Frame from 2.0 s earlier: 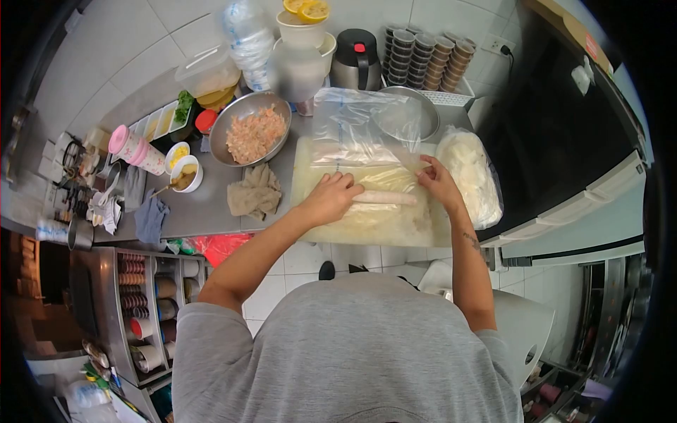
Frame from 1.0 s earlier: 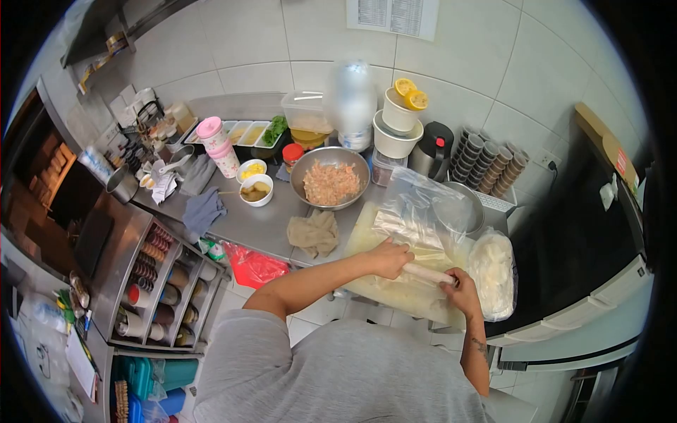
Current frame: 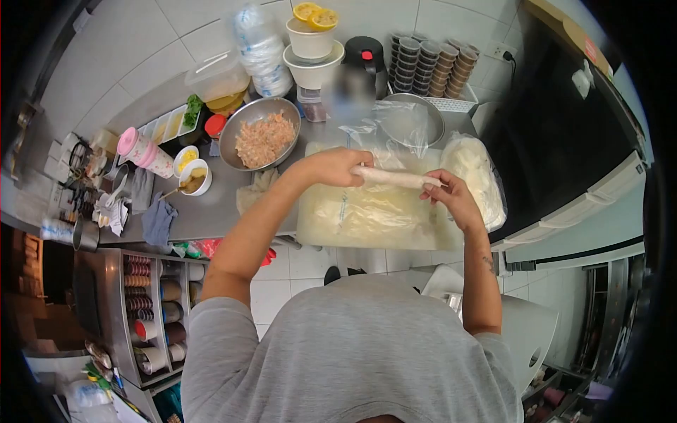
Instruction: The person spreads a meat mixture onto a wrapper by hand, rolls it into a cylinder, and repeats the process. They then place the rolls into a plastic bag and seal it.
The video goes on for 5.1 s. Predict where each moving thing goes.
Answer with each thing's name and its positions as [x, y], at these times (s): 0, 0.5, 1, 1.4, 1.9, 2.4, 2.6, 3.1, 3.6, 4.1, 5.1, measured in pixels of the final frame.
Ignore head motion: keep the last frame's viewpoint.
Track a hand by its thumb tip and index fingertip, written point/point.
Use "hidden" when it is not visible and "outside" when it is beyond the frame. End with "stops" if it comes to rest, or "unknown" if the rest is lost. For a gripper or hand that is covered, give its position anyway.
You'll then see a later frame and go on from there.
meat-filled spring roll: [389, 178] [376, 201] [373, 205] [369, 201] [371, 202] [364, 207] [364, 207] [371, 195] [370, 200] [363, 203] [371, 204]
left hand: [357, 182]/[366, 171] [350, 205]/[356, 196] [331, 196]/[332, 185] [320, 228]/[322, 221] [334, 199]/[341, 191] [331, 211]/[341, 200] [331, 209]/[344, 200] [332, 198]/[349, 189] [334, 201]/[353, 195] [328, 212]/[338, 194] [328, 166]/[319, 159]
right hand: [426, 187]/[424, 180] [411, 213]/[412, 201] [417, 220]/[418, 201] [413, 246]/[412, 231] [415, 203]/[414, 195] [397, 216]/[396, 204] [399, 214]/[397, 202] [403, 203]/[402, 191] [402, 209]/[399, 199] [400, 208]/[395, 195] [424, 177]/[424, 177]

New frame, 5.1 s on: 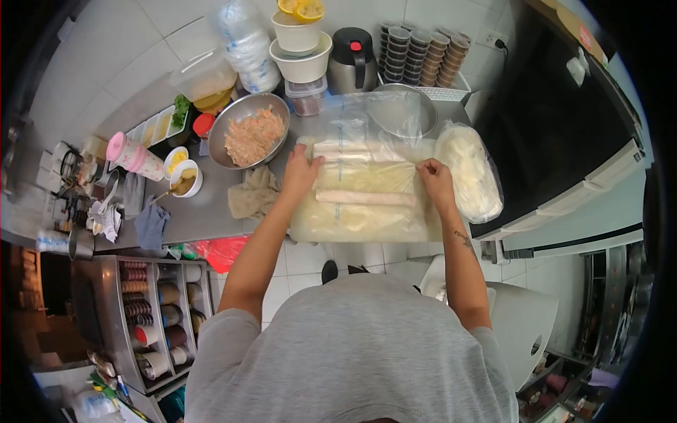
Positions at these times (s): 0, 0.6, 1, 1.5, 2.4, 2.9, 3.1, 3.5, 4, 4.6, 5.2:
meat-filled spring roll: [365, 198] [365, 198] [365, 198] [365, 198] [365, 198] [365, 203] [363, 202] [365, 202] [365, 202] [373, 209] [373, 209]
meat-filled spring roll: [357, 147] [357, 147] [357, 147] [357, 147] [357, 147] [357, 147] [357, 147] [357, 147] [360, 145] [281, 86] [373, 181]
left hand: [320, 161]/[310, 153] [313, 184]/[307, 173] [314, 207]/[315, 202] [320, 188]/[315, 184] [325, 190]/[319, 181] [321, 189]/[319, 181] [309, 152]/[310, 147] [328, 132]/[328, 130] [346, 154]/[349, 145] [275, 63]/[286, 57] [345, 182]/[350, 173]
right hand: [419, 168]/[418, 168] [430, 193]/[427, 185] [423, 214]/[420, 208] [414, 199]/[413, 188] [423, 194]/[423, 184] [390, 215]/[388, 202] [389, 215]/[388, 201] [389, 212]/[389, 199] [388, 213]/[388, 198] [375, 197]/[372, 179] [407, 192]/[397, 183]

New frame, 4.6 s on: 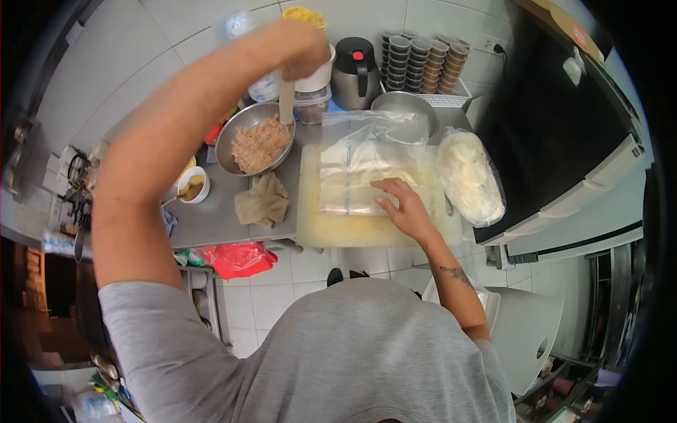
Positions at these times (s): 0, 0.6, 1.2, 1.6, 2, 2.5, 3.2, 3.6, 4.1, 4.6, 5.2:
meat-filled spring roll: [368, 209] [368, 209] [368, 209] [371, 213] [368, 214] [373, 219] [366, 221] [372, 207] [366, 194] [372, 210] [372, 210]
meat-filled spring roll: [287, 95] [377, 186] [381, 197] [372, 199] [371, 201] [373, 206] [366, 206] [373, 210] [367, 202] [372, 219] [372, 218]
clear plastic bag: [372, 163] [379, 164] [379, 164] [375, 165] [374, 168] [375, 170] [371, 171] [373, 166] [373, 164] [375, 179] [374, 181]
left hand: [281, 73]/[291, 67] [349, 188]/[354, 178] [356, 199]/[359, 192] [354, 199]/[361, 189] [352, 185]/[366, 177] [325, 186]/[329, 175] [342, 225]/[350, 200] [340, 207]/[346, 198] [348, 196]/[352, 186] [364, 206]/[376, 193] [360, 147]/[363, 142]
right hand: [378, 201]/[375, 184] [409, 197]/[400, 189] [409, 203]/[403, 195] [377, 221]/[380, 194] [356, 221]/[360, 192] [359, 224]/[360, 199] [381, 229]/[383, 199] [401, 205]/[405, 203] [384, 202]/[388, 185] [377, 228]/[380, 200] [401, 184]/[400, 170]

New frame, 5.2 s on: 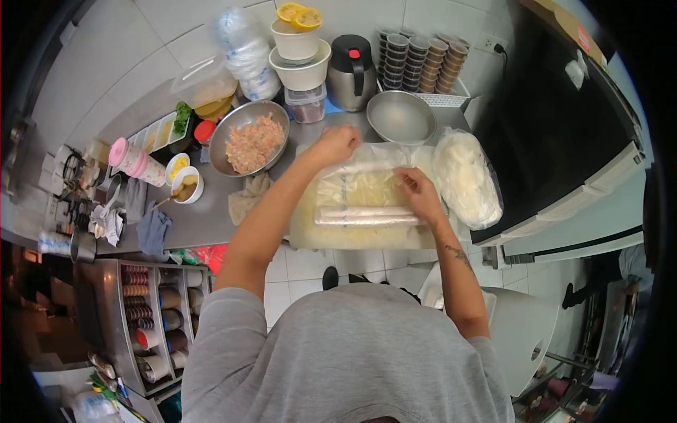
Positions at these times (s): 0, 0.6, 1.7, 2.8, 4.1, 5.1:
meat-filled spring roll: [360, 168] [360, 167] [370, 175] [373, 199] [373, 204] [365, 207]
left hand: [356, 148]/[359, 142] [348, 176]/[356, 163] [352, 184]/[351, 168] [370, 184]/[382, 166] [346, 212]/[343, 188] [369, 185]/[377, 166]
right hand: [396, 186]/[396, 172] [376, 197]/[372, 186] [397, 190]/[385, 175] [355, 227]/[360, 196] [412, 181]/[418, 167] [373, 233]/[376, 201]

